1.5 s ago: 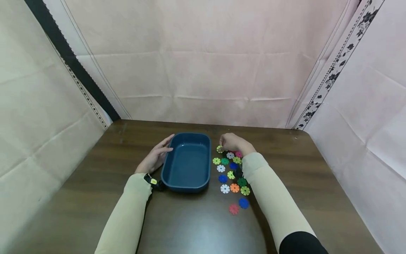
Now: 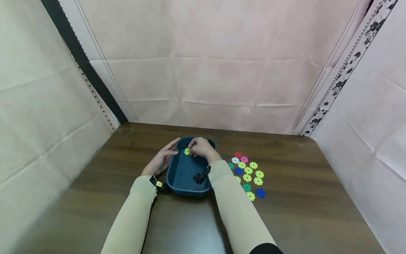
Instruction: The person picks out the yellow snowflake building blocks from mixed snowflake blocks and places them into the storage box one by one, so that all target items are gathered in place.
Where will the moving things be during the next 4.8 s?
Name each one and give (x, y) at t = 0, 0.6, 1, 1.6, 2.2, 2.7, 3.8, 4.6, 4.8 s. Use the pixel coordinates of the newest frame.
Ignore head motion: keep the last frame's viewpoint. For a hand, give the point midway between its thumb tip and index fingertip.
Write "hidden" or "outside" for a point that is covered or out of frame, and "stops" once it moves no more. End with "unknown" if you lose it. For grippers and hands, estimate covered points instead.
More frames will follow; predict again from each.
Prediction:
yellow snowflake block: (254, 165) (254, 165) (254, 165) (254, 165) (253, 164) (253, 163) (256, 158) (253, 149) (242, 143)
right hand: (187, 149) (185, 142) (211, 136) (251, 156) (252, 162) (252, 163) (256, 156) (252, 147) (241, 141)

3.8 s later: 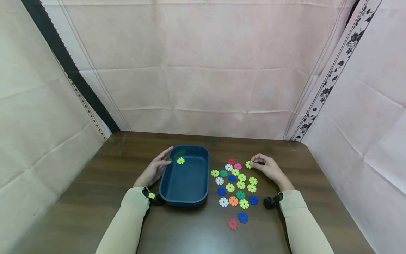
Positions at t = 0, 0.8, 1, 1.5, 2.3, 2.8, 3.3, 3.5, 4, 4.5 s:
yellow snowflake block: (249, 164) (246, 156) (235, 150) (195, 152) (189, 161) stops
right hand: (249, 163) (245, 154) (234, 148) (195, 149) (188, 156) (186, 155) (195, 154) (201, 153) (218, 157) (216, 167)

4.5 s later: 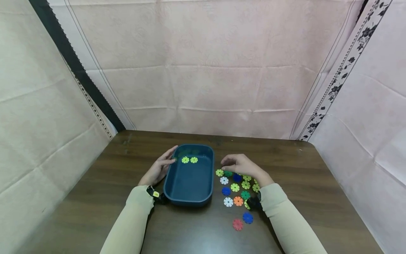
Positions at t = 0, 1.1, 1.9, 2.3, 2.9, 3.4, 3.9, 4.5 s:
yellow snowflake block: (219, 172) (220, 171) (220, 169) (221, 168) (221, 167) (221, 166) (222, 162) (204, 154)
right hand: (221, 167) (218, 171) (219, 169) (219, 166) (220, 165) (221, 163) (222, 160) (203, 151)

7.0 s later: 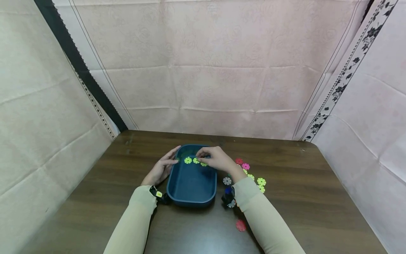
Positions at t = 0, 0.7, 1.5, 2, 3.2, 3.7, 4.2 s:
right hand: (196, 158) (206, 156) (243, 159) (262, 171) (262, 179) stops

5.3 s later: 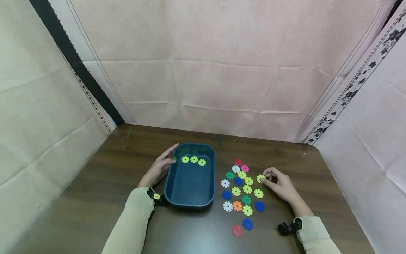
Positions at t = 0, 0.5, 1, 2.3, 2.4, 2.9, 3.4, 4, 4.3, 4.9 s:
yellow snowflake block: (261, 179) (261, 179) (261, 179) (186, 167) (186, 167) (184, 169) stops
right hand: (261, 177) (261, 177) (261, 176) (184, 163) (185, 164) (183, 165) (194, 157) (240, 159) (253, 172) (250, 179)

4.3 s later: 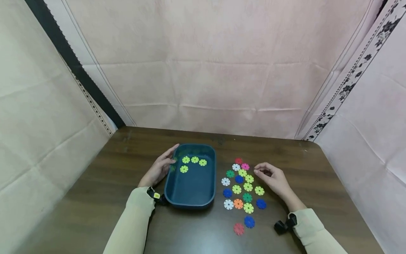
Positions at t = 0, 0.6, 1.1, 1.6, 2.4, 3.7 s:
right hand: (253, 170) (251, 177) stops

